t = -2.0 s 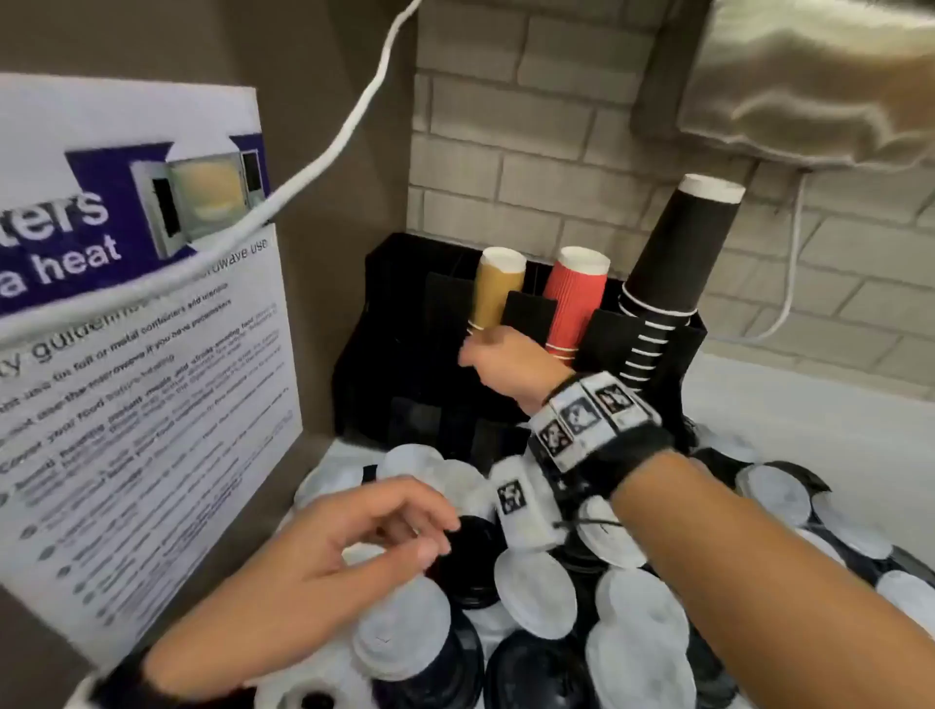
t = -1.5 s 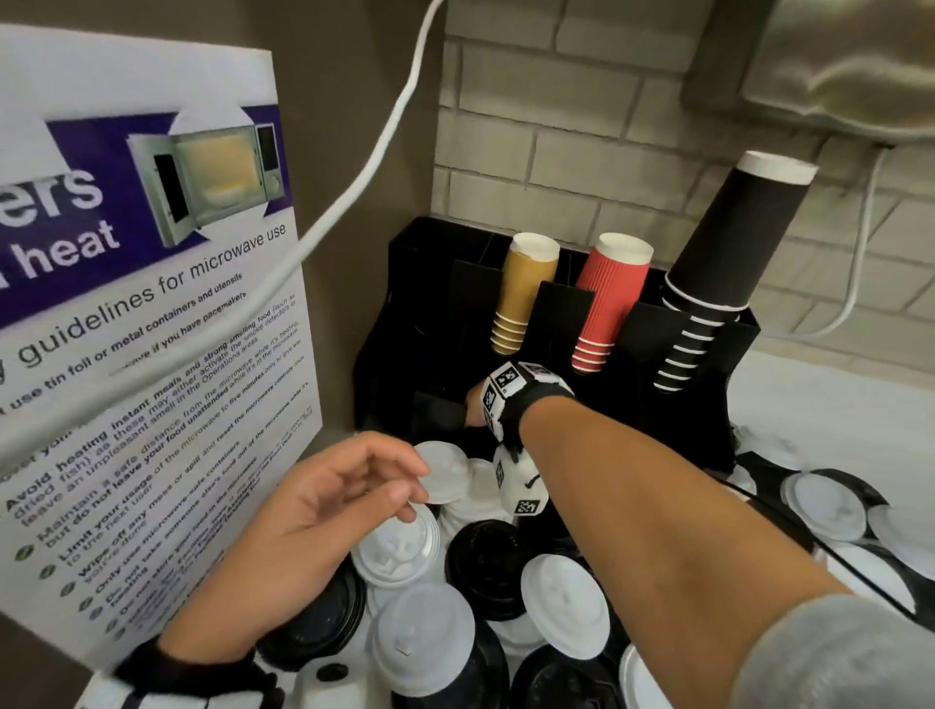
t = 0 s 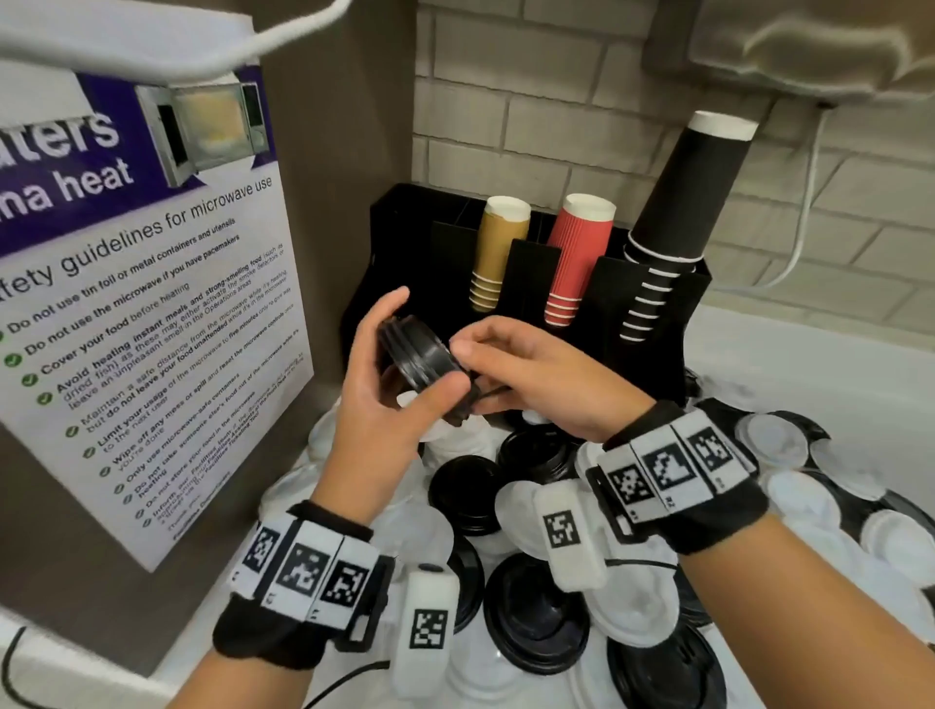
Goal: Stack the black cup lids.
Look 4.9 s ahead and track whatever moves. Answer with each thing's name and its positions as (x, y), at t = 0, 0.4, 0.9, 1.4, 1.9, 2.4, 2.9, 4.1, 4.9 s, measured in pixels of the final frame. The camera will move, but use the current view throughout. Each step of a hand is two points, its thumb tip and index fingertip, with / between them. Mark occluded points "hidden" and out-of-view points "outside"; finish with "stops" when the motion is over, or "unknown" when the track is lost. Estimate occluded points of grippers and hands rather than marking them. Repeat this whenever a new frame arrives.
stack of black cup lids: (425, 365) (385, 378) (386, 395) (393, 398) (411, 392) (411, 396) (356, 364) (367, 370) (371, 373)
black cup lid: (469, 494) (462, 497) (478, 449) (466, 383) (430, 391) (427, 396) hidden hidden hidden
black cup lid: (456, 582) (456, 582) (456, 582) (456, 582) (456, 582) (456, 582) (456, 582) (429, 570) (448, 421)
left hand: (472, 378)/(414, 294) (379, 345)/(384, 291) (388, 353)/(398, 324) (404, 353)/(406, 335) (401, 337)/(428, 325) (410, 342)/(430, 330) (352, 312)/(363, 293) (368, 321)/(375, 296) (377, 326)/(383, 299)
right hand: (450, 346)/(446, 354) (469, 528)/(438, 462) (476, 458)/(464, 400) (460, 376)/(476, 367) (424, 426)/(428, 336) (410, 434)/(416, 339) (400, 604)/(378, 511) (448, 609)/(407, 512) (436, 464)/(450, 391)

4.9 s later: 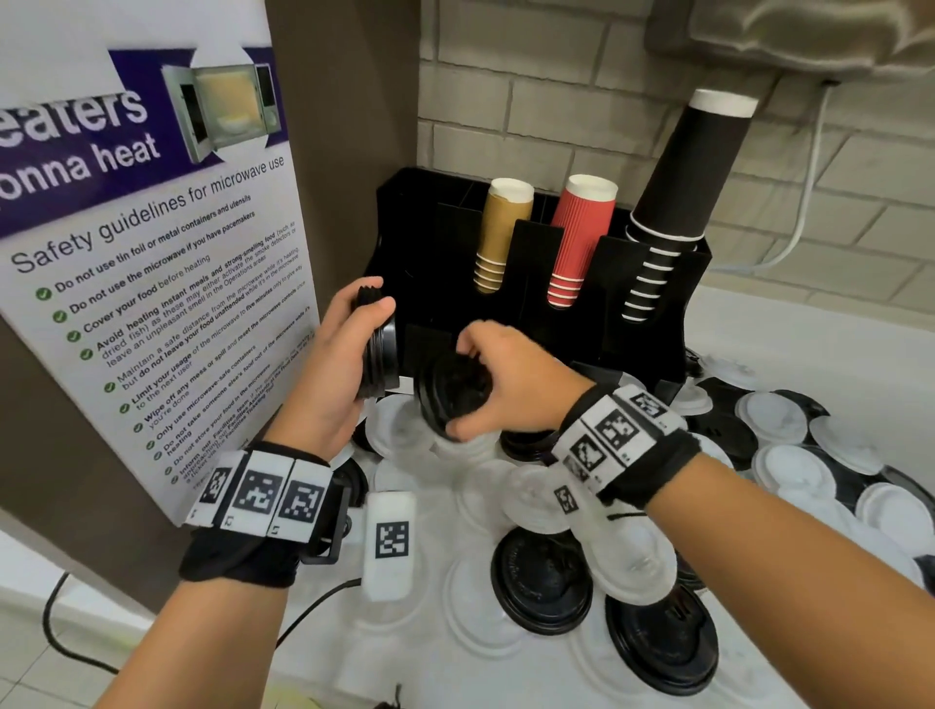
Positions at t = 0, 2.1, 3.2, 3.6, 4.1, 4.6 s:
stack of black cup lids: (380, 344) (343, 230) (375, 315) (360, 309) (351, 308) (367, 304)
left hand: (385, 297)/(391, 273) (370, 202)/(348, 147) (383, 272)/(375, 260) (367, 270)/(362, 251) (360, 269)/(352, 248) (379, 269)/(372, 244)
right hand: (442, 432)/(455, 363) (334, 466)/(318, 415) (416, 369)/(400, 381) (386, 407)/(404, 402) (369, 426)/(376, 382) (386, 427)/(383, 380)

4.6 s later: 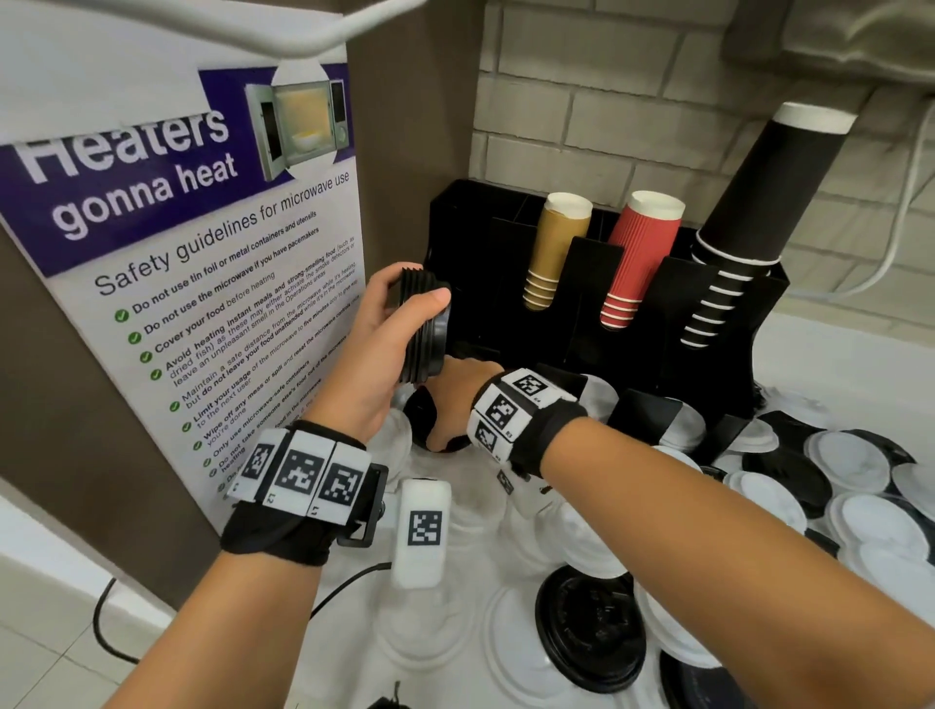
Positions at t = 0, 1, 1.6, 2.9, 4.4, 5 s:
stack of black cup lids: (424, 325) (546, 399) (494, 386) (541, 411) (529, 400) (548, 404)
black cup lid: (425, 418) (579, 402) hidden hidden hidden hidden
black cup lid: (590, 627) hidden (592, 631) (575, 413) hidden hidden
black cup lid: hidden (605, 485) (605, 485) (605, 485) (603, 385) (584, 410)
left hand: (439, 290)/(432, 263) (568, 373)/(560, 334) (515, 367)/(497, 326) (567, 389)/(560, 343) (551, 376)/(547, 341) (557, 375)/(557, 343)
right hand: (429, 445)/(427, 395) (576, 420)/(577, 346) (577, 643)/(522, 545) (575, 456)/(572, 359) (604, 374)/(592, 331) (578, 442)/(583, 356)

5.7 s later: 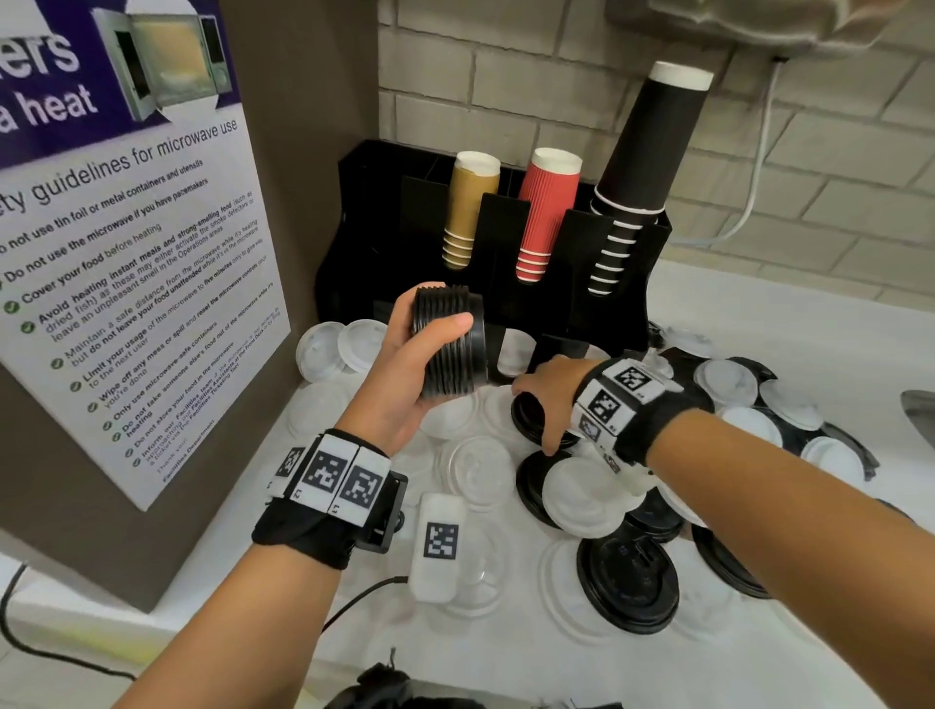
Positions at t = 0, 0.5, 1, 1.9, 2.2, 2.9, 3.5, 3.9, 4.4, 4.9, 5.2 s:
stack of black cup lids: (449, 342) (449, 348) (496, 361) (490, 357) (455, 338) (444, 331) (443, 337) (467, 359) (502, 369) (493, 365) (489, 354)
black cup lid: (541, 417) (527, 340) (547, 364) hidden hidden hidden hidden hidden hidden hidden hidden
black cup lid: (542, 487) (542, 487) (542, 487) (542, 487) (542, 487) (556, 490) (548, 403) (514, 335) (519, 345) hidden hidden
left hand: (468, 323)/(458, 290) (462, 329)/(454, 295) (510, 346)/(502, 299) (509, 343)/(493, 303) (432, 308)/(468, 305) (397, 307)/(456, 303) (388, 301)/(457, 309) (432, 317)/(497, 324) (456, 332)/(519, 340) (450, 332)/(512, 339) (452, 321)/(503, 325)
right hand: (545, 455)/(512, 389) (519, 368)/(520, 303) (543, 376)/(539, 314) (537, 362)/(536, 296) (574, 542)/(527, 457) (538, 500)/(517, 430) (550, 433)/(535, 363) (514, 350)/(514, 289) (516, 369)/(509, 303) (550, 380)/(564, 348) (647, 638)/(579, 532)

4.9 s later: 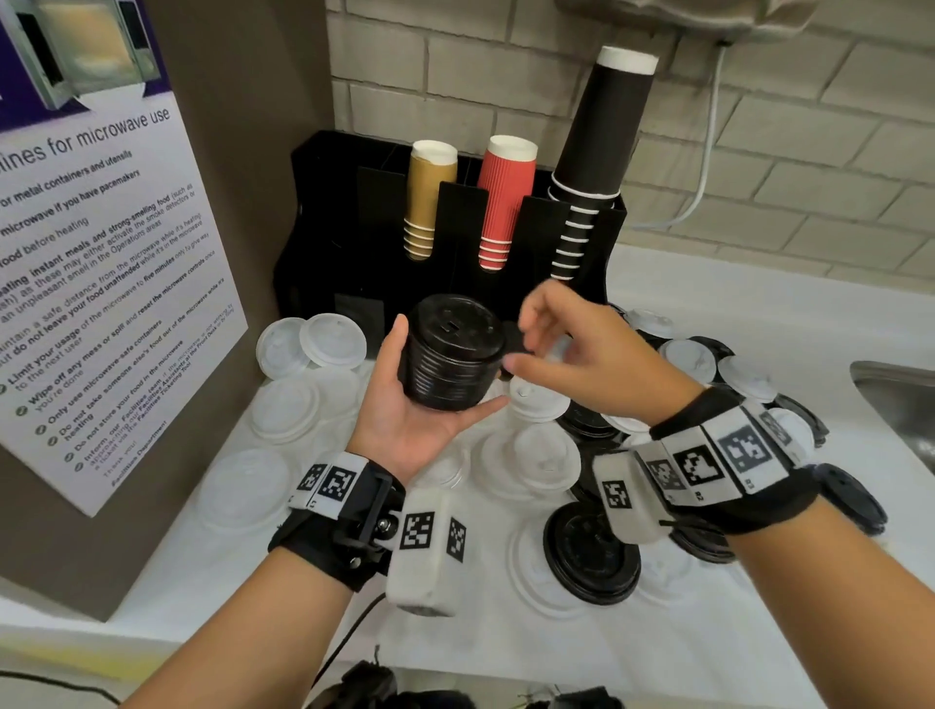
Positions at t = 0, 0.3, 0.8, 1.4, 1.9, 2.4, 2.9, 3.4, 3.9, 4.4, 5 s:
stack of black cup lids: (451, 352) (447, 341) (483, 346) (528, 377) (516, 386) (502, 388) (453, 344) (456, 343) (466, 341) (477, 342) (501, 352)
black cup lid: (592, 551) (588, 557) (591, 525) (618, 366) (557, 360) (508, 364) hidden hidden hidden hidden hidden
black cup lid: (587, 417) (587, 417) (587, 417) (587, 417) (587, 417) (587, 417) (587, 417) (586, 409) (587, 408) (588, 333) (519, 319)
left hand: (406, 321)/(471, 326) (407, 310)/(461, 312) (447, 318)/(492, 317) (512, 344)/(519, 333) (508, 402)/(504, 335) (494, 397)/(494, 335) (431, 337)/(439, 300) (435, 330)/(440, 298) (451, 336)/(450, 297) (468, 347)/(465, 292) (498, 360)/(493, 297)
right hand: (504, 364)/(517, 332) (608, 608)/(543, 512) (598, 565)/(546, 478) (581, 363)/(580, 322) (539, 359)/(542, 326) (507, 371)/(506, 335) (530, 485)/(553, 414) (563, 407)/(578, 369) (572, 426)/(577, 371) (582, 333)/(593, 295) (514, 323)/(499, 284)

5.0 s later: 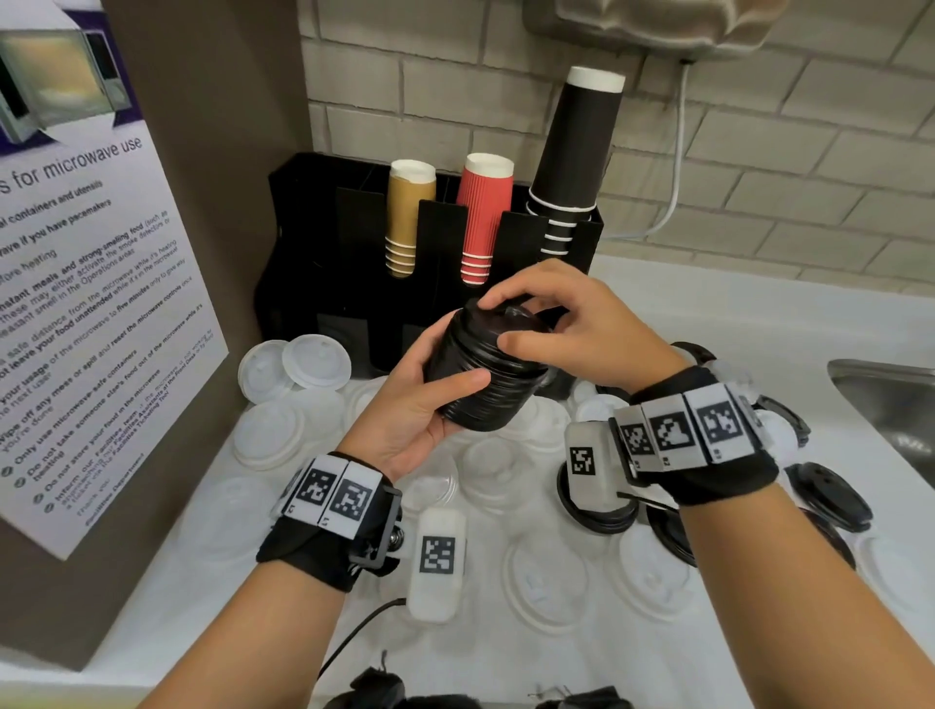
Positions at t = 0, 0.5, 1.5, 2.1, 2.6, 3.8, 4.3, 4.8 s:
stack of black cup lids: (485, 368) (483, 369) (482, 358) (510, 377) (531, 390) (510, 380) (519, 374) (548, 392)
black cup lid: (595, 500) (595, 500) (585, 476) (554, 328) (552, 356) hidden hidden hidden
black cup lid: (676, 532) (676, 532) (676, 532) (676, 532) (676, 532) (714, 549) (709, 470) (603, 364)
left hand: (482, 377)/(475, 313) (478, 374)/(472, 319) (472, 351)/(459, 311) (504, 378)/(496, 325) (518, 395)/(515, 339) (499, 377)/(491, 339) (513, 368)/(500, 329) (532, 397)/(526, 339)
right hand: (497, 339)/(480, 301) (497, 347)/(487, 304) (589, 504)/(563, 442) (568, 338)/(550, 281) (550, 372)/(529, 315) (666, 552)/(649, 456) (676, 478)/(659, 419) (573, 361)/(559, 294)

